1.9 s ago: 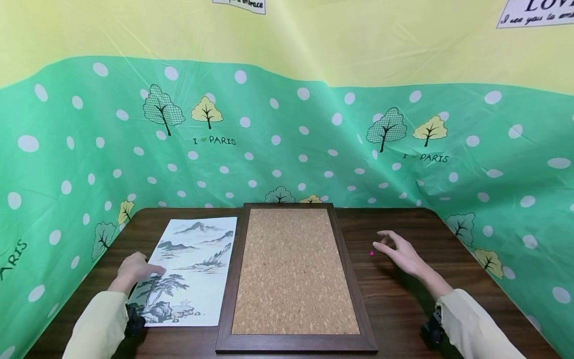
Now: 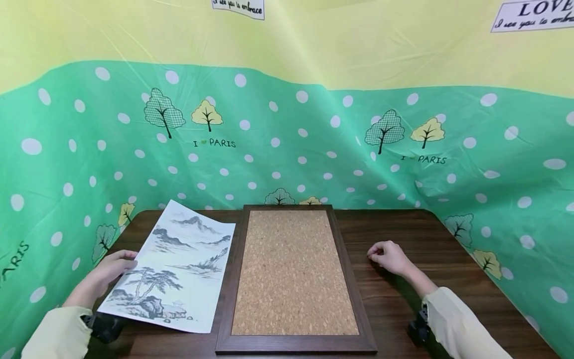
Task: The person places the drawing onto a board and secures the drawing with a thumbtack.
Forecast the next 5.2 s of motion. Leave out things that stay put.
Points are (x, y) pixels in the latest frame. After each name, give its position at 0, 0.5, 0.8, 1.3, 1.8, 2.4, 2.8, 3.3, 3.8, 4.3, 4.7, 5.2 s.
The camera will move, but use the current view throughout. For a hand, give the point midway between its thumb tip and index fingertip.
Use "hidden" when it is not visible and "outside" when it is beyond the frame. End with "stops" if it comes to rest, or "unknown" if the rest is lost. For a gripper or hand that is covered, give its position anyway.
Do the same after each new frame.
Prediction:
ink landscape drawing: (182, 262) (177, 247) (195, 247) (224, 247) (260, 248) (284, 262) (292, 267) stops
pink thumbtack: (370, 257) (370, 258) (371, 258) (367, 260) (366, 263) (365, 262) (366, 263) (366, 262) (353, 252) (341, 243) (331, 235) (316, 233)
left hand: (142, 262) (136, 252) unknown
right hand: (380, 258) (380, 258) (380, 258) (378, 260) (376, 263) (375, 263) (375, 262) (375, 262) (374, 259) (356, 240) (340, 236) (324, 234)

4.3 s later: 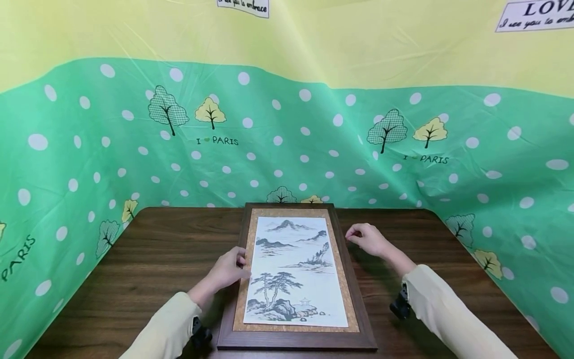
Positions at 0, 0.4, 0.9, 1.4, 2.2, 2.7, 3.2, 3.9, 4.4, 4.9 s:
pink thumbtack: (342, 241) (332, 233) (318, 231) (307, 227) (298, 225) (298, 222) stops
left hand: (256, 265) (243, 258) (243, 263) stops
right hand: (357, 239) (341, 235) (326, 233) (315, 231) (307, 225) stops

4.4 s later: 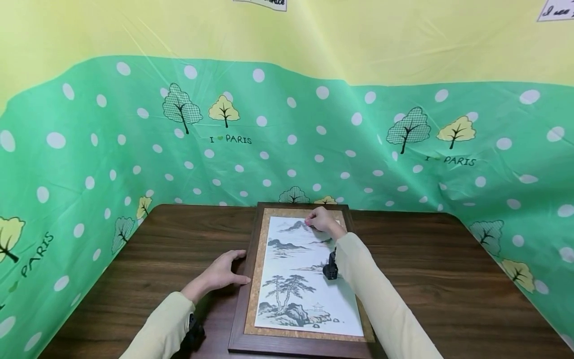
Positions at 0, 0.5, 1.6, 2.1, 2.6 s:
right hand: (315, 224) (319, 223) (318, 225) (328, 223) unknown

